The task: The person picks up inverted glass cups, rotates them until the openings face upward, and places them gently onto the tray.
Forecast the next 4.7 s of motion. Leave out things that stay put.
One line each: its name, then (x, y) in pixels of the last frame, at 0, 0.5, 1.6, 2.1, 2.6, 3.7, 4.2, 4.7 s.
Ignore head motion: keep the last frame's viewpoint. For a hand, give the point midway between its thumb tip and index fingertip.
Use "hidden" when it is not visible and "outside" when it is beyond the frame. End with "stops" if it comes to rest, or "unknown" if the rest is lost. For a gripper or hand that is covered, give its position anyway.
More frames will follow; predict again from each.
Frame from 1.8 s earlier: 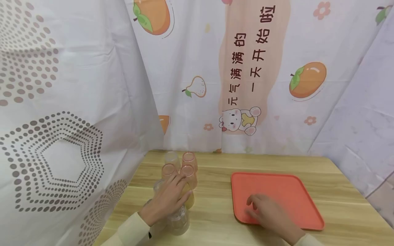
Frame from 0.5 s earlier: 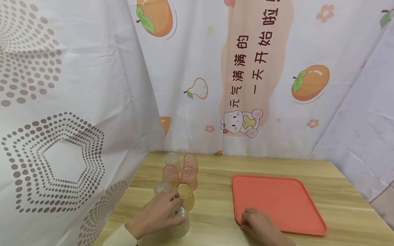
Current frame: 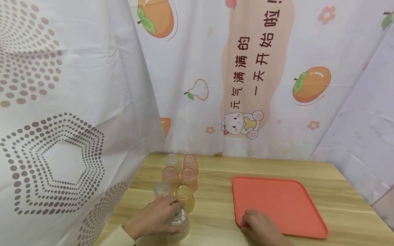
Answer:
clear glass cup: (179, 224) (180, 225) (192, 211) (200, 211) (210, 211) (236, 192) (242, 191) (247, 190)
left hand: (182, 221) (181, 222) (190, 211) (197, 211) (205, 210) (216, 218) (226, 218) (230, 223)
right hand: (242, 235) (242, 234) (243, 235) (234, 229) (224, 220) (243, 204) (246, 204) (252, 202)

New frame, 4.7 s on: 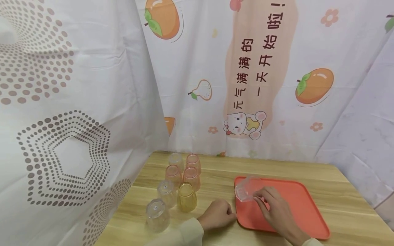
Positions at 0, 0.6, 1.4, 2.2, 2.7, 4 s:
clear glass cup: (249, 189) (252, 187) (270, 184) (286, 181) (292, 182) (299, 184)
right hand: (254, 201) (257, 197) (276, 191) (293, 188) (297, 186) (304, 189)

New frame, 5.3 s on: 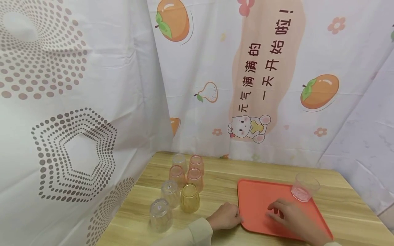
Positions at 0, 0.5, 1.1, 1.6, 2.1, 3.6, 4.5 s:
left hand: (238, 225) (237, 224) (238, 224) (231, 215) (206, 198) (167, 211) (162, 216)
right hand: (268, 217) (254, 231) (247, 237) stops

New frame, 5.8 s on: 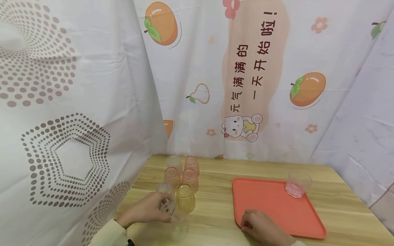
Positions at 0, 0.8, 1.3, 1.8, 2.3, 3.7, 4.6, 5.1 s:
clear glass cup: (173, 216) (194, 215) (205, 210) (214, 212) (220, 210) (250, 196) (259, 196) (267, 196)
left hand: (172, 214) (191, 213) (200, 210) (207, 211) (213, 210) (228, 221) (232, 223) (233, 223)
right hand: (242, 234) (243, 235) (235, 232) (229, 225) (234, 216) (261, 201) (270, 202) (278, 203)

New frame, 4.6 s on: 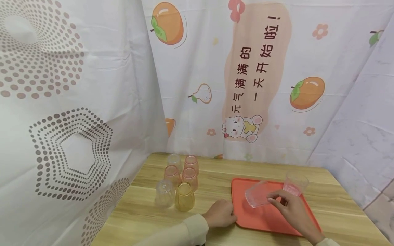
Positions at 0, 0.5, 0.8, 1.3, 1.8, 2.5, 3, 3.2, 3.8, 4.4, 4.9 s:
clear glass cup: (259, 195) (266, 195) (273, 195) (282, 197) (293, 200) (303, 205) stops
right hand: (269, 201) (277, 202) (283, 202) (292, 202) (301, 206) (309, 210) (309, 210) (307, 208) (279, 212) (254, 226) (242, 232)

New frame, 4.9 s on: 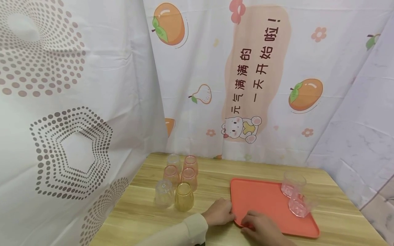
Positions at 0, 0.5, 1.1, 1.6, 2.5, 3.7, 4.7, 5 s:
yellow glass cup: (184, 197) (184, 197) (184, 197) (184, 197) (188, 197) (187, 197) (203, 197) (208, 197)
left hand: (231, 220) (228, 217) (211, 197) (196, 194) (190, 196) (188, 196) (199, 193) (203, 194)

